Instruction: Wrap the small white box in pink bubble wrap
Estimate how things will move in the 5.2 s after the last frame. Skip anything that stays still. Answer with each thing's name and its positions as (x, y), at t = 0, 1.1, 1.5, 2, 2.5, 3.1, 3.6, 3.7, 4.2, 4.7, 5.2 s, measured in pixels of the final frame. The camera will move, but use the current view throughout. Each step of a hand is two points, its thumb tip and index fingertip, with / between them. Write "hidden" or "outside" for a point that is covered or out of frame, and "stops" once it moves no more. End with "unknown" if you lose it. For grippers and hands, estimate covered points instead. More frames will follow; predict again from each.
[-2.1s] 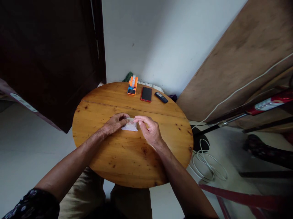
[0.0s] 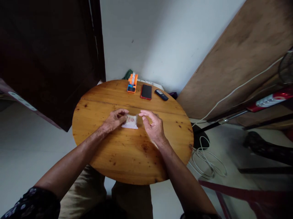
right hand: (144, 117)/(138, 113) (139, 122)/(139, 107) (134, 126)/(132, 110) (136, 126)/(134, 117) (135, 122)/(133, 123) (136, 119)/(134, 121) (134, 118)/(132, 120) (133, 118)/(132, 121) (137, 124)/(134, 116) (137, 117)/(134, 119) (136, 122)/(135, 112)

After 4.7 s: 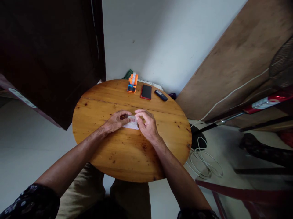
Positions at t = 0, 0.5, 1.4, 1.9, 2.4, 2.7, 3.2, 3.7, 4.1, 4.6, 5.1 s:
right hand: (137, 117)/(134, 118) (136, 121)/(135, 111) (133, 117)/(129, 119) (134, 120)/(130, 122) (140, 118)/(137, 118) (135, 123)/(131, 117) (135, 121)/(131, 118) (134, 121)/(132, 119) (136, 117)/(132, 120) (133, 120)/(131, 123) (133, 124)/(129, 121)

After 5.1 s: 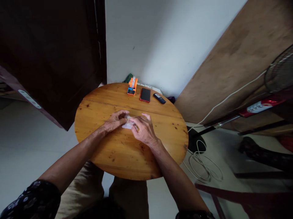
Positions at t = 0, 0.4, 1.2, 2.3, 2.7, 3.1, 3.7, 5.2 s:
pink bubble wrap sheet: (128, 123) (130, 122) (129, 123) (130, 125) (132, 126) (132, 129) (135, 121) (131, 117)
small white box with red logo: hidden (131, 121) hidden (131, 132) (132, 130) (133, 128) (134, 124) (134, 124)
left hand: (129, 120)/(129, 114) (123, 114)/(122, 110) (129, 124)/(130, 113) (131, 117)/(128, 118) (131, 120)/(128, 118) (129, 123)/(133, 115) (129, 118)/(126, 115) (123, 107)/(125, 108)
right hand: (133, 125)/(129, 122) (144, 116)/(144, 112) (133, 121)/(132, 123) (136, 118)/(135, 114) (139, 114)/(141, 109) (134, 117)/(135, 116) (145, 112)/(145, 114) (146, 114)/(144, 112)

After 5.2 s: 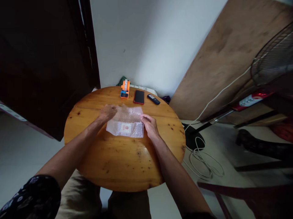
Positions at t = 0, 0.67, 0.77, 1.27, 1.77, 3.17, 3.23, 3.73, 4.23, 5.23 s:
pink bubble wrap sheet: (126, 121) (127, 124) (126, 129) (124, 129) (123, 129) (124, 130) (125, 130) (122, 131) (120, 130) (124, 131)
small white box with red logo: (126, 128) (126, 128) (126, 128) (127, 128) (156, 123) (157, 123) (157, 123) (156, 124) (125, 133) (129, 127)
left hand: (116, 111)/(119, 113) (116, 135)/(120, 122) (115, 146)/(118, 141) (128, 144)/(122, 120) (127, 148)/(128, 126) unknown
right hand: (140, 117)/(139, 116) (138, 124)/(134, 131) (133, 133)/(133, 139) (130, 132)/(126, 121) (159, 126)/(163, 116) (139, 137)/(136, 131) (139, 137)/(136, 131) (151, 127)/(152, 115) (125, 136)/(124, 125) (130, 133)/(128, 121)

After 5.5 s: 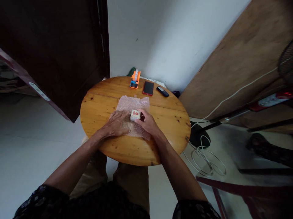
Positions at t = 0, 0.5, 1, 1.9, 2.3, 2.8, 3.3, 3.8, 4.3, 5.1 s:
pink bubble wrap sheet: (132, 117) (132, 117) (132, 117) (133, 118) (133, 116) (136, 111) stops
left hand: (128, 130)/(130, 112) (128, 130)/(130, 112) (128, 130)/(130, 113) (123, 135)/(125, 134) (126, 130)/(127, 132) (128, 111)/(129, 112) (135, 113)/(131, 113) (135, 113)/(131, 114) (134, 113)/(131, 114) (135, 114)/(134, 112)
right hand: (136, 120)/(135, 110) (136, 121)/(135, 110) (137, 121)/(135, 110) (138, 122)/(135, 109) (138, 122)/(135, 109) (142, 114)/(141, 107) (141, 113)/(142, 114) (140, 114)/(142, 116) (140, 114)/(142, 116) (141, 115)/(140, 112)

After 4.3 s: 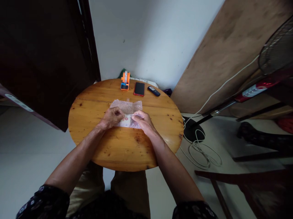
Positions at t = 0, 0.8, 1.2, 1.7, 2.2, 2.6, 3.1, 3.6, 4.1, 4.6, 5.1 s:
left hand: (125, 116)/(122, 117) (126, 117)/(125, 114) (125, 117)/(125, 115) (115, 115)/(118, 109) (109, 116)/(106, 112) (113, 119)/(110, 119) (119, 116)/(117, 116) (123, 118)/(124, 118) (124, 120)/(124, 122) (125, 122)/(126, 121) (125, 123)/(129, 119)
right hand: (131, 116)/(133, 117) (133, 117)/(132, 114) (130, 118)/(126, 115) (122, 124)/(121, 118) (123, 123)/(119, 117) (124, 122)/(119, 117) (124, 122)/(121, 121) (125, 124)/(124, 117) (130, 123)/(126, 116) (143, 118)/(145, 112) (137, 119)/(144, 111)

